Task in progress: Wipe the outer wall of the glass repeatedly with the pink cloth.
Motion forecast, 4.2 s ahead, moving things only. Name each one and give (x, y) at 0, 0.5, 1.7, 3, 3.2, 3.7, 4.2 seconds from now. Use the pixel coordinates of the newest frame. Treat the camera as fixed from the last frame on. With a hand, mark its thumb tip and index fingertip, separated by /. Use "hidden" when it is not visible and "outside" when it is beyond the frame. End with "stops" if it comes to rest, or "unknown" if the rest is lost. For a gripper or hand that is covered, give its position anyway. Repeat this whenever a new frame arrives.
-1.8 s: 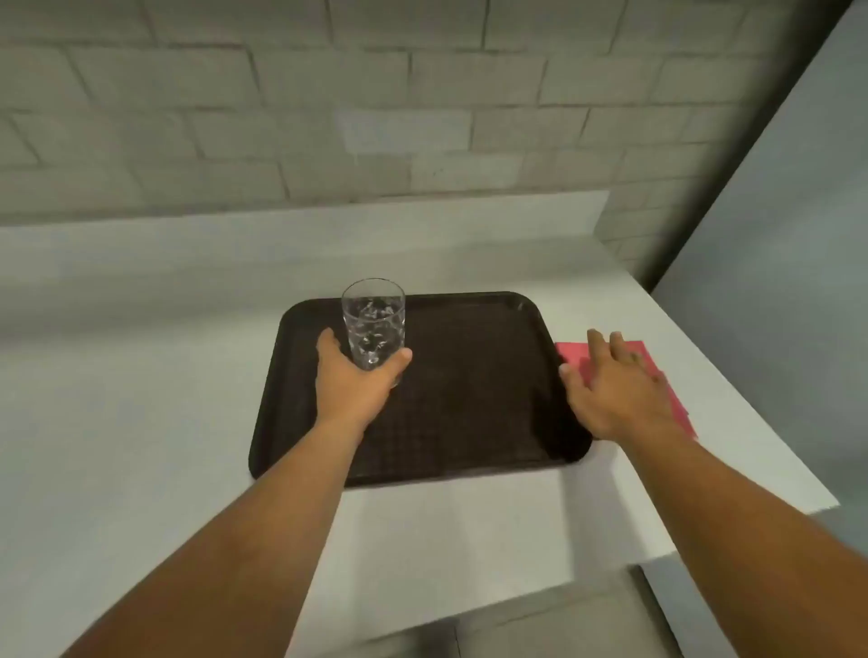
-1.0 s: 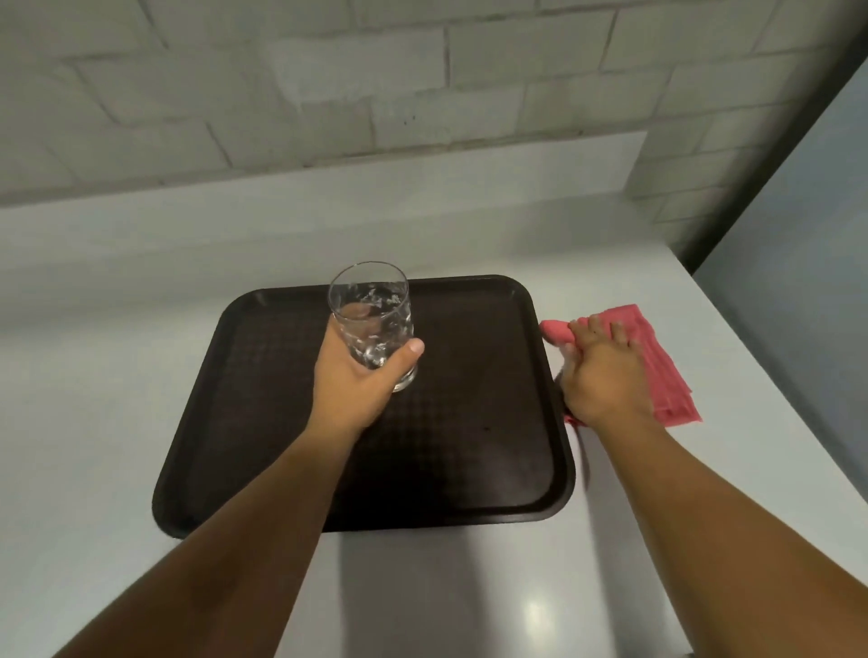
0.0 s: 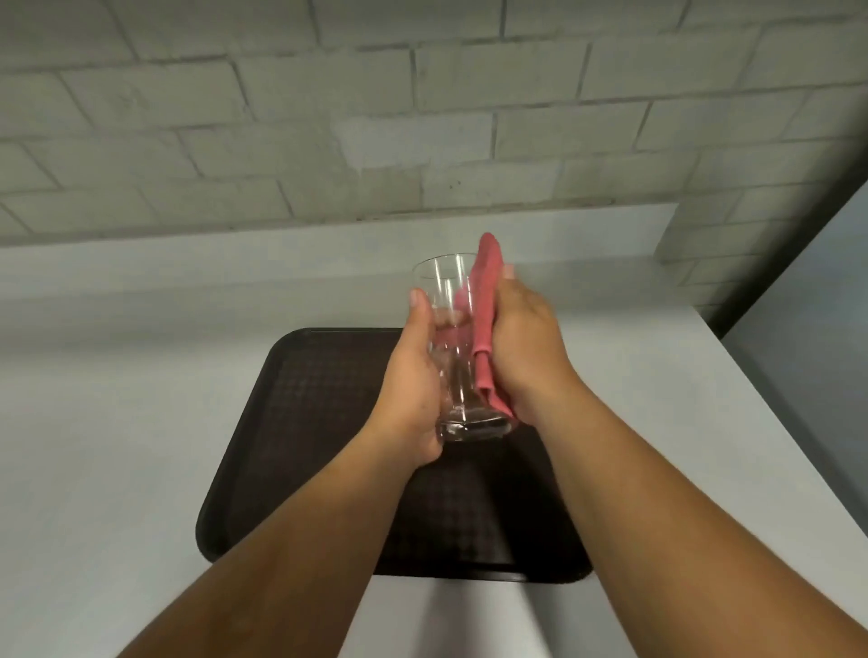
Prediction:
clear drinking glass: (461, 350) (447, 321) (439, 321) (442, 343) (422, 323) (421, 319) (434, 329)
pink cloth: (486, 330) (457, 332) (468, 327) (450, 338) (456, 367) (448, 336) (456, 315)
left hand: (416, 292)/(486, 316) (416, 251)/(462, 286) (384, 261)/(465, 303) (399, 270)/(468, 304) (384, 250)/(463, 297) (374, 248)/(462, 288) (383, 259)/(470, 295)
right hand: (506, 264)/(464, 287) (484, 253)/(455, 272) (487, 241)/(436, 286) (468, 242)/(446, 282) (473, 276)/(427, 307) (469, 242)/(420, 286) (478, 224)/(435, 274)

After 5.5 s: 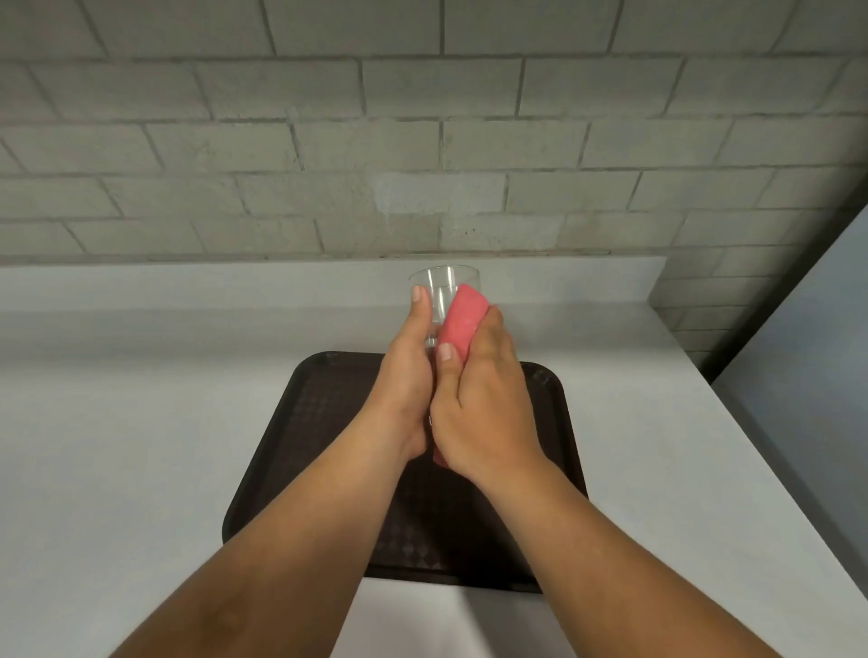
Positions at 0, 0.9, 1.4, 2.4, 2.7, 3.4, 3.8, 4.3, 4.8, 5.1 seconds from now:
clear drinking glass: (448, 349) (444, 339) (444, 343) (440, 331) (442, 339) (443, 328) (448, 333) (439, 332) (430, 330) (442, 339)
pink cloth: (464, 360) (470, 345) (466, 344) (478, 351) (461, 344) (462, 330) (467, 372) (454, 328) (454, 360) (456, 334)
left hand: (424, 291)/(476, 328) (394, 279)/(459, 317) (403, 277)/(468, 324) (401, 271)/(463, 317) (410, 283)/(453, 323) (405, 268)/(449, 310) (397, 272)/(439, 313) (407, 277)/(463, 307) (397, 273)/(442, 318) (405, 285)/(467, 307)
right hand: (442, 341)/(485, 300) (490, 270)/(443, 318) (490, 261)/(447, 299) (496, 265)/(447, 316) (441, 322)/(483, 287) (460, 264)/(462, 268) (495, 293)/(455, 313) (428, 313)/(477, 271) (452, 309)/(446, 299) (461, 258)/(459, 265)

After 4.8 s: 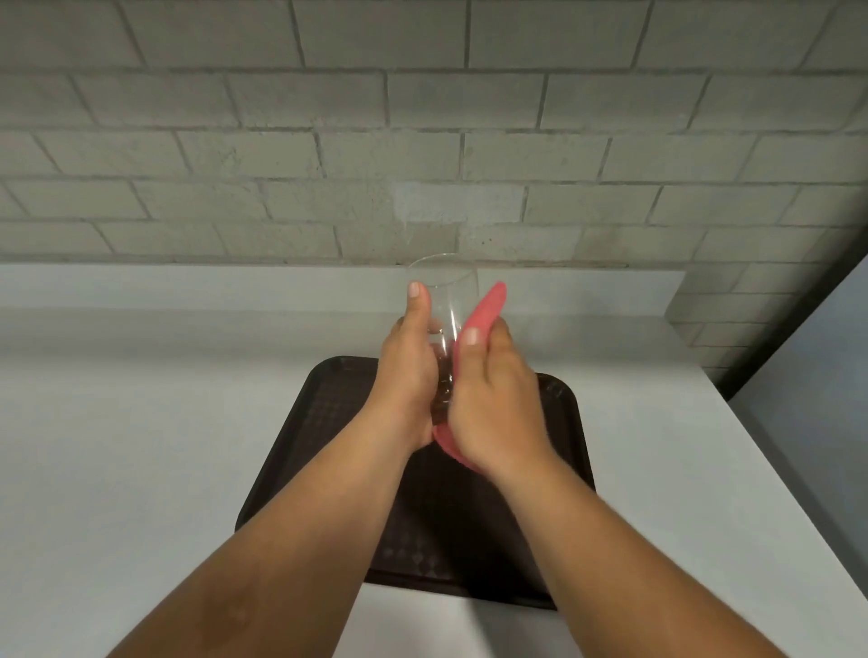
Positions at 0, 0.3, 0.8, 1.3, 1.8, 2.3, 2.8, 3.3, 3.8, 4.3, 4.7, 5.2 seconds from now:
clear drinking glass: (448, 339) (459, 349) (463, 354) (449, 347) (446, 344) (450, 358) (444, 343) (453, 350) (450, 349) (448, 343) (454, 350) (457, 345)
pink cloth: (471, 370) (474, 344) (479, 330) (469, 351) (473, 378) (471, 359) (474, 382) (472, 350) (467, 345) (478, 374) (470, 371) (482, 354)
left hand: (416, 282)/(459, 327) (424, 294)/(485, 318) (439, 294)/(476, 321) (422, 282)/(456, 317) (415, 283)/(457, 326) (428, 301)/(466, 331) (407, 285)/(462, 330) (416, 295)/(474, 343) (422, 291)/(467, 329) (429, 281)/(484, 344) (434, 282)/(460, 329) (408, 284)/(477, 323)
right hand: (472, 320)/(464, 310) (481, 270)/(478, 275) (462, 298)/(500, 279) (451, 328)/(495, 295) (488, 304)/(457, 318) (451, 331)/(502, 298) (486, 312)/(453, 319) (494, 268)/(457, 296) (452, 309)/(490, 283) (493, 298)/(454, 319) (476, 325)/(478, 311) (509, 263)/(452, 309)

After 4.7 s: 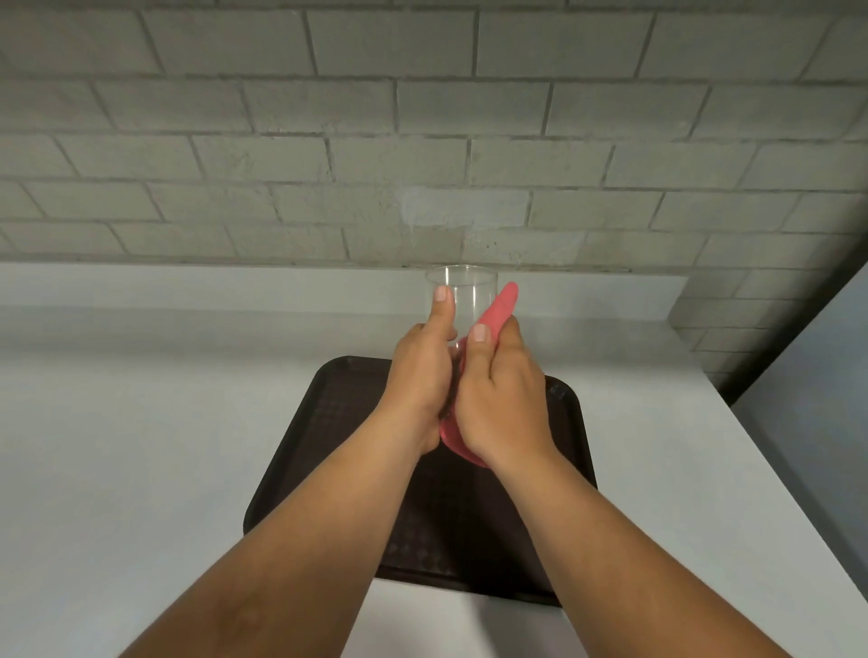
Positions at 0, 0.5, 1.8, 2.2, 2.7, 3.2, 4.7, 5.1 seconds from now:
clear drinking glass: (460, 350) (464, 345) (459, 340) (448, 339) (454, 347) (442, 333) (462, 350) (446, 356)
pink cloth: (476, 370) (488, 353) (479, 349) (466, 377) (470, 338) (464, 350) (481, 375) (464, 355)
left hand: (442, 283)/(466, 330) (416, 285)/(483, 323) (422, 282)/(468, 328) (400, 283)/(429, 318) (426, 294)/(464, 322) (410, 271)/(446, 314) (450, 290)/(468, 348) (420, 286)/(453, 322)
right hand: (482, 325)/(483, 312) (515, 265)/(459, 310) (511, 265)/(464, 303) (474, 324)/(463, 314) (449, 309)/(499, 280) (448, 326)/(473, 299) (506, 296)/(469, 327) (439, 350)/(484, 303)

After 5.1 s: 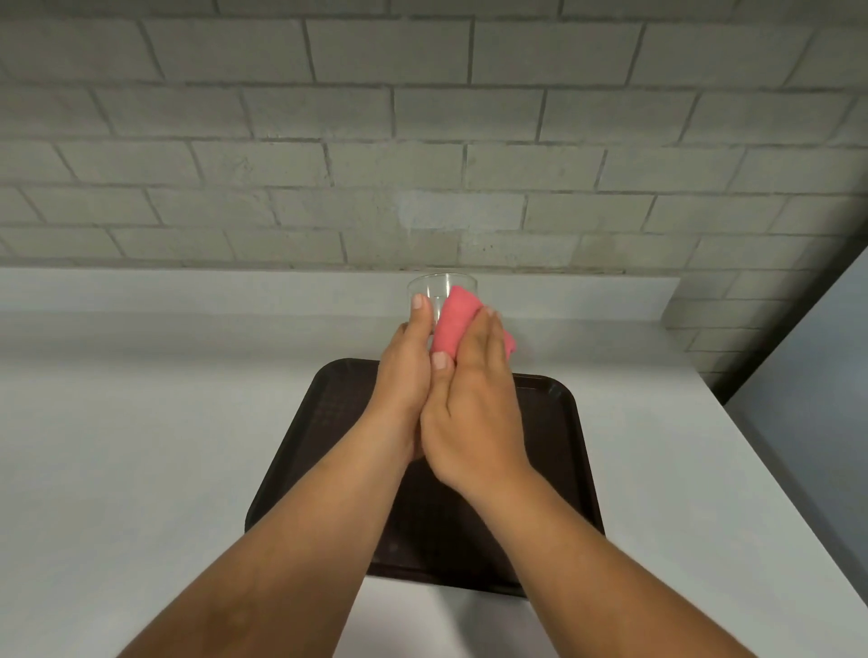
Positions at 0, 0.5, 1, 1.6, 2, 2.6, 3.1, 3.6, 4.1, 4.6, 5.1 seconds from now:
clear drinking glass: (445, 357) (440, 339) (443, 339) (457, 347) (457, 351) (444, 342) (435, 336) (455, 349) (459, 352) (451, 341) (434, 333)
pink cloth: (462, 355) (463, 377) (472, 366) (478, 355) (471, 338) (463, 332) (457, 354) (478, 362) (482, 365) (470, 321) (458, 339)
left hand: (419, 288)/(452, 323) (408, 281)/(448, 312) (404, 281)/(455, 317) (432, 278)/(480, 329) (451, 285)/(465, 320) (417, 276)/(453, 318) (403, 269)/(436, 309) (417, 277)/(457, 325) (441, 284)/(475, 336) (427, 273)/(478, 311) (412, 262)/(442, 316)
right hand: (439, 350)/(482, 304) (471, 331)/(457, 316) (496, 289)/(445, 328) (498, 272)/(453, 305) (478, 282)/(460, 285) (437, 324)/(478, 281) (439, 331)/(457, 301) (497, 285)/(448, 320) (507, 284)/(456, 326) (443, 308)/(490, 267) (436, 319)/(470, 286)

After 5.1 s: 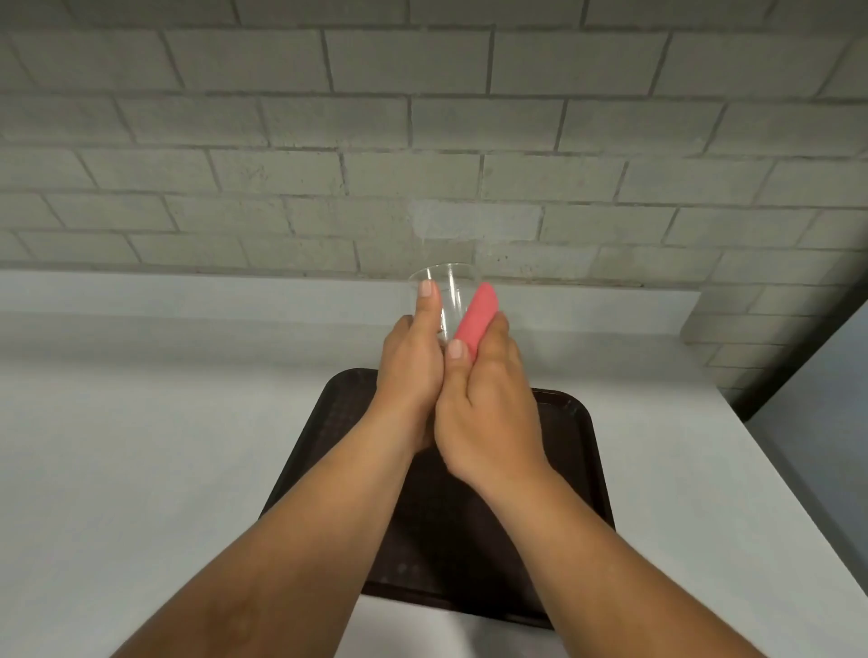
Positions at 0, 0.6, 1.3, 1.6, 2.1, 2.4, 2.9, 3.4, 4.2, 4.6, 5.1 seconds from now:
clear drinking glass: (449, 349) (453, 355) (472, 366) (469, 364) (468, 369) (462, 364) (468, 362) (464, 365) (469, 353) (469, 350) (462, 345)
pink cloth: (473, 357) (478, 401) (494, 374) (493, 390) (490, 342) (490, 395) (495, 371) (489, 377) (495, 396) (494, 355) (485, 373)
left hand: (427, 277)/(456, 331) (425, 285)/(467, 334) (440, 292)/(473, 336) (468, 292)/(494, 346) (456, 291)/(485, 325) (436, 287)/(486, 328) (434, 287)/(495, 333) (443, 291)/(486, 337) (442, 282)/(496, 334) (436, 280)/(479, 322) (433, 275)/(461, 319)
right hand: (452, 337)/(486, 302) (473, 348)/(467, 331) (520, 293)/(477, 333) (518, 302)/(468, 340) (473, 309)/(500, 284) (513, 314)/(456, 353) (517, 283)/(464, 327) (502, 298)/(462, 319) (513, 305)/(465, 339) (485, 298)/(490, 285) (466, 338)/(483, 305)

